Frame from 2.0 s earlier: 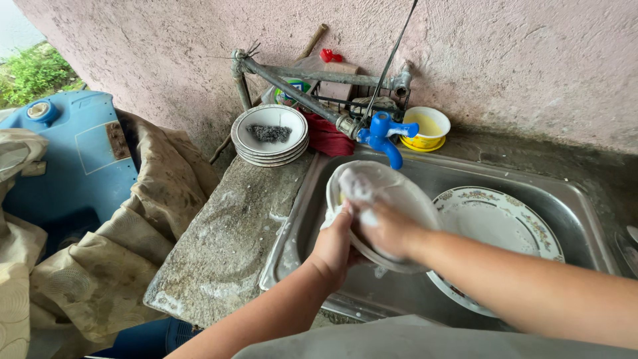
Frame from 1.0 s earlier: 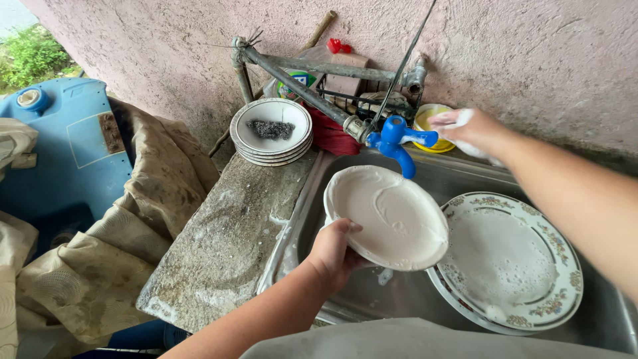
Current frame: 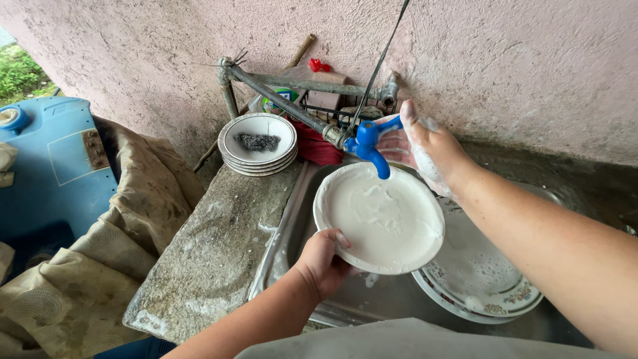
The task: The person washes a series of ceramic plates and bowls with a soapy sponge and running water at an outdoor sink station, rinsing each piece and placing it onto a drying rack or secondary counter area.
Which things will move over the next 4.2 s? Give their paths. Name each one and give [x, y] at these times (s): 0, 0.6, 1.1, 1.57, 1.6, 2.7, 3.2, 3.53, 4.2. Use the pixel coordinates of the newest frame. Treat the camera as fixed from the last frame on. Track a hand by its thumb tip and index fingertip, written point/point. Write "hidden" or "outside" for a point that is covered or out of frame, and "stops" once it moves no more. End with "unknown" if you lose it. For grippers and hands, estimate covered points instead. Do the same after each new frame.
plain white plate: [380, 217] [378, 216] [380, 217] [408, 255] [407, 255] [371, 219] [401, 222] [395, 224] [394, 212]
left hand: [345, 239]/[358, 236] [345, 239]/[357, 236] [349, 240]/[359, 235] [360, 251]/[383, 247] [361, 249]/[381, 246] [323, 203]/[351, 214] [381, 209]/[359, 182] [411, 202]/[395, 165] [435, 242]/[443, 209]
right hand: [408, 104]/[378, 130] [366, 214]/[362, 199] [344, 218]/[341, 189] [338, 188]/[355, 202] [335, 189]/[352, 203] [387, 221]/[387, 185] [442, 212]/[435, 219] [442, 214]/[430, 221] [448, 204]/[435, 212]

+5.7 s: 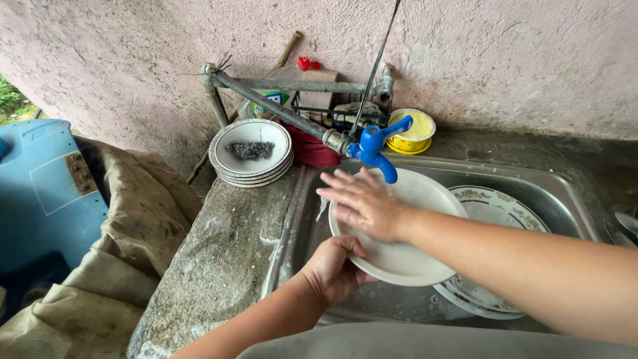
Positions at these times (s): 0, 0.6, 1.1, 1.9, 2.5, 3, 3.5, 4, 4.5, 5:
plain white plate: [401, 227] [417, 246] [414, 234] [366, 218] [385, 224] [393, 230] [397, 229] [444, 210] [408, 217] [391, 222]
left hand: [364, 250]/[383, 242] [368, 241]/[392, 240] [371, 239]/[394, 237] [323, 209]/[355, 215] [332, 217]/[350, 227] [434, 231]/[426, 188] [421, 220]/[408, 181] [409, 240]/[393, 198] [357, 198]/[386, 211] [339, 208]/[372, 216]
right hand: [342, 207]/[331, 183] [339, 186]/[349, 197] [338, 180]/[351, 187] [342, 236]/[341, 202] [421, 197]/[408, 212] [449, 207]/[433, 219] [462, 209]/[438, 223] [508, 198]/[488, 207] [447, 208]/[461, 187] [368, 208]/[372, 170]

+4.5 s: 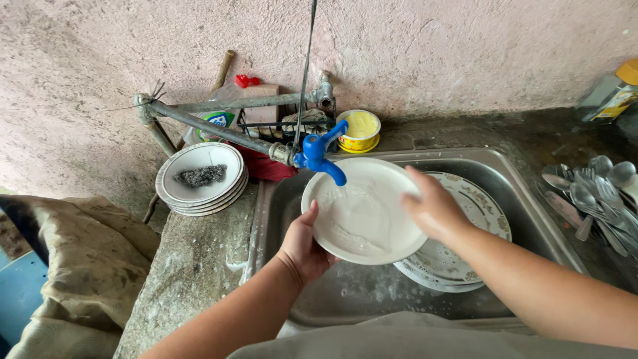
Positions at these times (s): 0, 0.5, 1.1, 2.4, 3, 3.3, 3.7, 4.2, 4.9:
plain white plate: [366, 210] [351, 219] [366, 219] [365, 222] [358, 228] [351, 232] [380, 200] [384, 217] [357, 220]
left hand: [315, 201]/[346, 209] [299, 214]/[333, 216] [310, 217]/[346, 219] [319, 209]/[304, 205] [390, 210]/[366, 171] [372, 194]/[344, 162] [381, 246]/[387, 211] [335, 194]/[357, 203] [303, 210]/[339, 212]
right hand: [400, 195]/[410, 173] [328, 209]/[326, 172] [319, 214]/[314, 181] [397, 185]/[396, 201] [409, 196]/[394, 212] [405, 197]/[386, 218] [442, 171]/[421, 188] [434, 189]/[424, 201] [336, 209]/[338, 172]

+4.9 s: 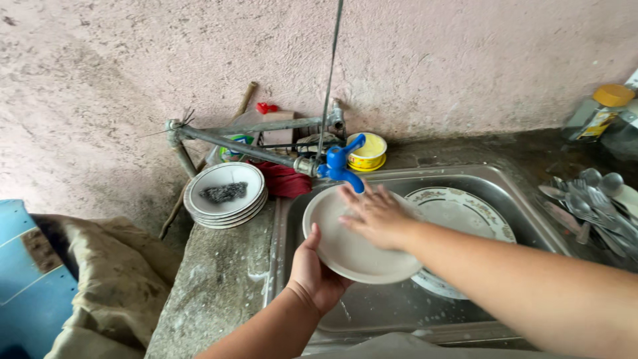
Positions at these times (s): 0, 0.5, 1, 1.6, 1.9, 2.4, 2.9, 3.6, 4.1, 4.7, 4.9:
plain white plate: [364, 232] [364, 232] [374, 236] [370, 246] [372, 230] [379, 232] [395, 219] [375, 226] [359, 221] [366, 226] [389, 205]
left hand: [314, 225]/[347, 226] [308, 231]/[342, 229] [319, 225]/[330, 231] [390, 218]/[361, 190] [425, 242]/[420, 209] [386, 212]/[366, 179] [383, 255]/[375, 224] [334, 232]/[360, 235] [322, 231]/[350, 232] [310, 228]/[346, 233] [331, 221]/[361, 227]
right hand: [344, 223]/[342, 190] [326, 242]/[321, 207] [401, 190]/[394, 210] [417, 208]/[401, 228] [429, 192]/[411, 214] [434, 201]/[413, 218] [447, 188]/[426, 206] [357, 243]/[353, 210] [343, 247]/[336, 212] [388, 195]/[385, 200] [409, 177]/[405, 179]

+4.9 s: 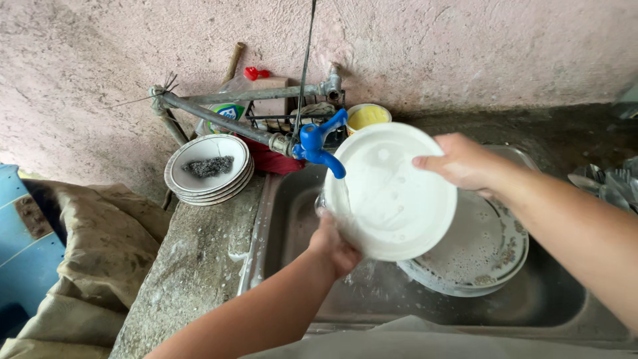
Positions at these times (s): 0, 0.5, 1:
plain white plate: [390, 191] [410, 209] [339, 215]
left hand: [324, 204]/[359, 212] [350, 185]/[377, 185] [280, 197]/[310, 193]
right hand: [414, 162]/[411, 164] [436, 241]/[410, 208] [329, 191]/[327, 160]

